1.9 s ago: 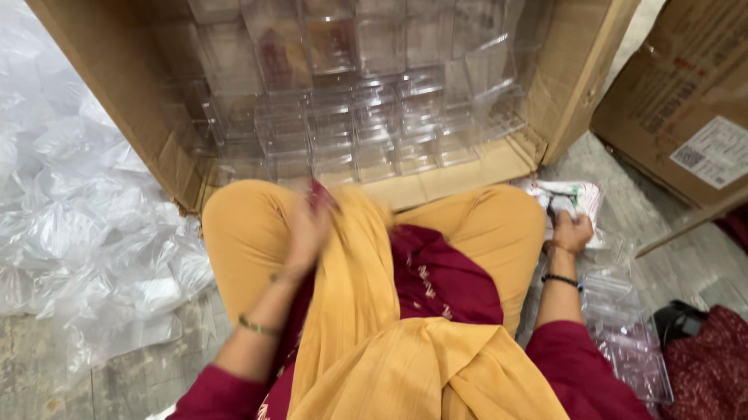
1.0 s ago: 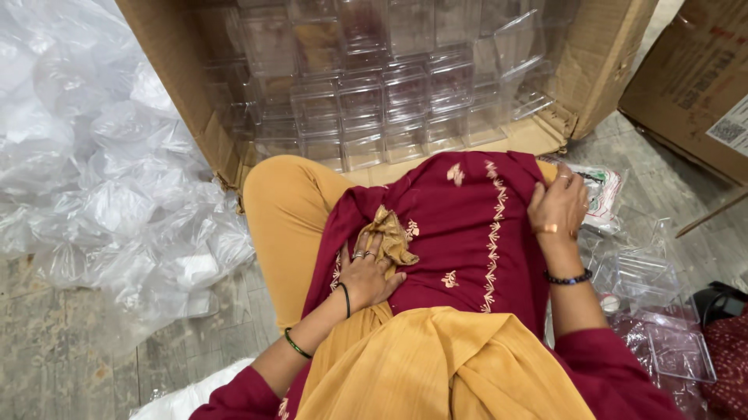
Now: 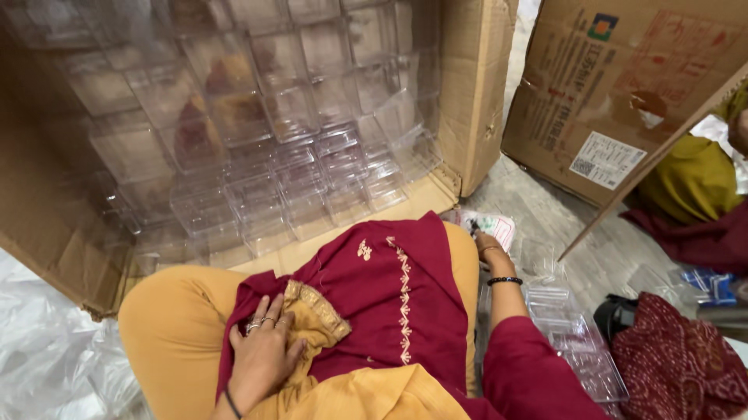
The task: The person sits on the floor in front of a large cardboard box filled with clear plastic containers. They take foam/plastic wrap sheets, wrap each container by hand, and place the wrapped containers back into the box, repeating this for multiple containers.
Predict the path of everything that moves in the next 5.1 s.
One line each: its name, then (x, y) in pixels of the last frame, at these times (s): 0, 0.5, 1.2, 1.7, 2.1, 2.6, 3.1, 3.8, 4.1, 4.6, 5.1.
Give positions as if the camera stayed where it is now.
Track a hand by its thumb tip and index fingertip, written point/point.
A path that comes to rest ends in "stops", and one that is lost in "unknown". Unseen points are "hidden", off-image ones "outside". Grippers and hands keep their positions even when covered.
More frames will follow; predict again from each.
bunch of thin plastic bags: hidden hidden hidden (523, 270) (425, 230) (295, 292) (279, 278) (262, 281) (240, 275) (242, 288) (243, 286)
left hand: (299, 342)/(290, 311) (367, 285)/(360, 265) (471, 273)/(487, 239) (472, 272)/(476, 247) (408, 300)/(414, 247) (294, 318)/(309, 259) (276, 271)/(281, 260) (261, 238)/(268, 237) (228, 242)/(220, 227) (192, 239)/(215, 239) (184, 244)/(206, 232)
right hand: (464, 238)/(467, 237) (443, 252)/(448, 252) (481, 256)/(490, 248) (560, 279)/(566, 275) (463, 228)/(464, 227) (325, 273)/(305, 266) (288, 283)/(283, 262) (276, 299)/(261, 300) (273, 292)/(275, 267) (287, 321)/(285, 316) (336, 225)/(340, 233)

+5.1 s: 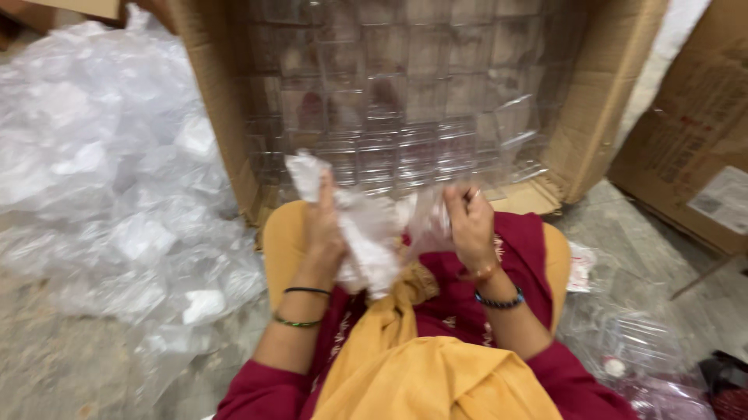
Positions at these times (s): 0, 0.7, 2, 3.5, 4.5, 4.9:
bunch of thin plastic bags: (354, 228) (385, 199) (373, 190) (358, 230) (302, 245) (317, 182)
thin clear plastic bag: (427, 222) (427, 197) (428, 196) (389, 248) (381, 261) (339, 176)
left hand: (323, 181)/(337, 178) (412, 179)/(407, 176) (390, 169)/(389, 163) (381, 212)/(378, 211) (311, 210)/(316, 197) (318, 144)/(317, 131)
right hand: (447, 190)/(448, 198) (457, 174)/(456, 172) (427, 188)/(422, 177) (402, 200)/(399, 197) (375, 200)/(375, 199) (343, 153)/(352, 133)

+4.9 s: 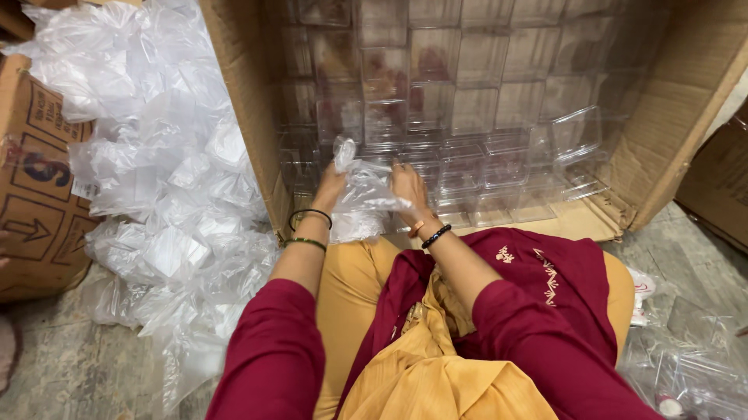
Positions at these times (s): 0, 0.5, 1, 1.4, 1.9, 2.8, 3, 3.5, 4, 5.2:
bunch of thin plastic bags: (351, 198) (275, 234) (303, 392) (211, 336) (205, 255) (432, 257) (429, 255) (425, 256) (391, 283) (285, 257)
thin clear plastic bag: (374, 192) (319, 303) (355, 362) (177, 263) (234, 232) hidden hidden hidden hidden hidden
thin clear plastic bag: hidden hidden hidden hidden hidden hidden hidden (455, 279) (430, 302) (340, 307)
clear plastic container: (372, 192) (320, 297) (350, 365) (177, 263) (234, 232) hidden hidden hidden hidden hidden
left hand: (353, 159)/(352, 144) (305, 231)/(300, 223) (331, 352)/(330, 350) (164, 269)/(171, 280) (185, 227)/(181, 230) (409, 201)/(433, 190) (422, 210)/(440, 199) (451, 239)/(446, 223) (400, 269)/(419, 269) (301, 263)/(299, 257)
right hand: (381, 172)/(391, 151) (375, 236)/(375, 239) (339, 291)/(338, 291) (437, 210)/(440, 203) (443, 224)/(446, 208) (475, 244)/(472, 245) (465, 263)/(473, 245) (480, 242)/(477, 238) (474, 247)/(469, 254) (384, 263)/(384, 269)

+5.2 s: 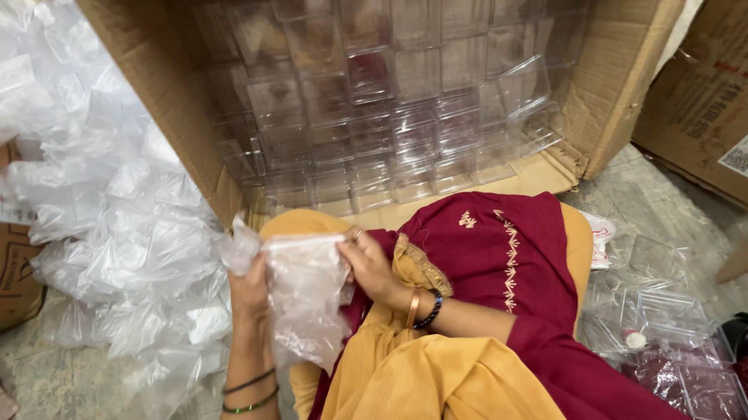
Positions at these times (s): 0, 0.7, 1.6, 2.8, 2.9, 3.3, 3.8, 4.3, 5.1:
bunch of thin plastic bags: (245, 251) (320, 296) (106, 289) (417, 233) (419, 231) (402, 236) (386, 246) (383, 274) (374, 288)
thin clear plastic bag: (307, 294) (316, 224) (117, 245) hidden hidden hidden hidden hidden hidden
thin clear plastic bag: hidden hidden hidden hidden hidden hidden (402, 239) (405, 282) (406, 306)
clear plastic container: (306, 274) (316, 243) (117, 245) hidden hidden hidden hidden hidden hidden
left hand: (264, 255)/(261, 249) (309, 246)/(300, 235) (114, 237)/(98, 267) (394, 180)/(419, 167) (395, 181)/(421, 166) (390, 195)/(396, 197) (372, 213)/(374, 213) (389, 233)/(384, 223) (367, 254)/(392, 261)
right hand: (344, 244)/(345, 250) (317, 222)/(322, 198) (411, 157)/(403, 110) (427, 225)/(443, 193) (410, 226)/(416, 197) (428, 205)/(425, 209) (426, 211)/(422, 203) (403, 228)/(401, 225) (413, 234)/(410, 247)

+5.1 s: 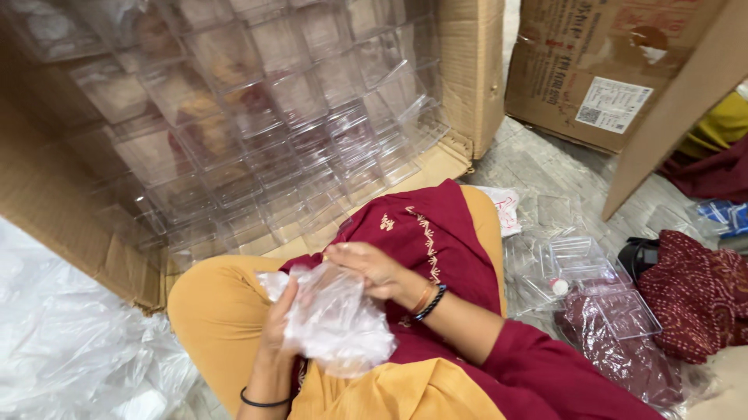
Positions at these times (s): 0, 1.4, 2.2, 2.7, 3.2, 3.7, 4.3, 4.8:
bunch of thin plastic bags: (310, 313) (315, 270) (177, 368) (221, 374) (24, 359) (70, 361) (300, 298) (288, 288)
thin clear plastic bag: (345, 321) (332, 236) (229, 363) (255, 365) (121, 372) hidden hidden hidden
clear plastic container: hidden (334, 216) (233, 363) (256, 377) (121, 372) hidden hidden hidden
clear plastic container: (400, 91) (400, 91) (400, 91) (400, 91) (400, 91) (406, 99) (326, 265) (315, 257)
left hand: (295, 281)/(322, 281) (309, 199)/(310, 224) (181, 344)/(181, 329) (228, 341)/(238, 340) (53, 371)/(59, 361) (72, 312)/(76, 298) (289, 244)/(317, 237) (260, 241)/(301, 229)
right hand: (333, 249)/(334, 262) (346, 188)/(352, 199) (252, 303)/(259, 301) (258, 288)/(263, 286) (356, 149)/(372, 139) (424, 96)/(444, 82) (397, 140)/(414, 102) (420, 126)/(430, 121)

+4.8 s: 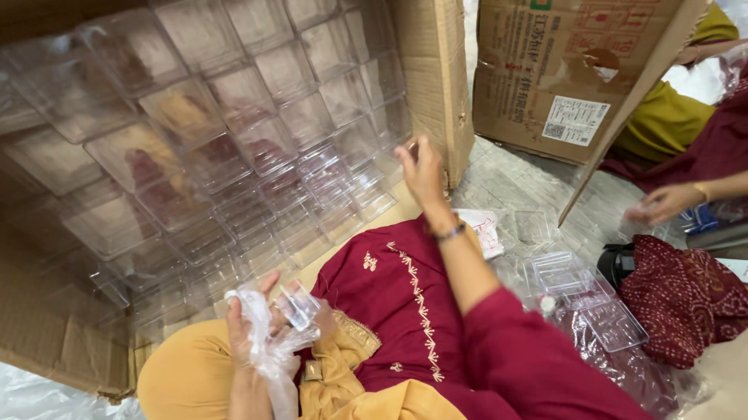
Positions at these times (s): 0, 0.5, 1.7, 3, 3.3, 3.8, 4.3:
bunch of thin plastic bags: (269, 344) (292, 358) (291, 394) (272, 279) (280, 285) (272, 271) (290, 319)
clear plastic container: (294, 309) (300, 301) (306, 364) (273, 220) (277, 223) hidden hidden
left hand: (234, 299)/(278, 277) (274, 309)/(285, 280) (283, 337)/(306, 313) (209, 253)/(234, 238) (219, 256)/(241, 245) (264, 224)/(262, 229) (282, 268)/(276, 238)
right hand: (391, 156)/(400, 150) (313, 307)/(302, 268) (334, 384)/(298, 325) (263, 233)/(278, 188) (286, 227)/(293, 192) (285, 208)/(298, 187) (304, 282)/(297, 233)

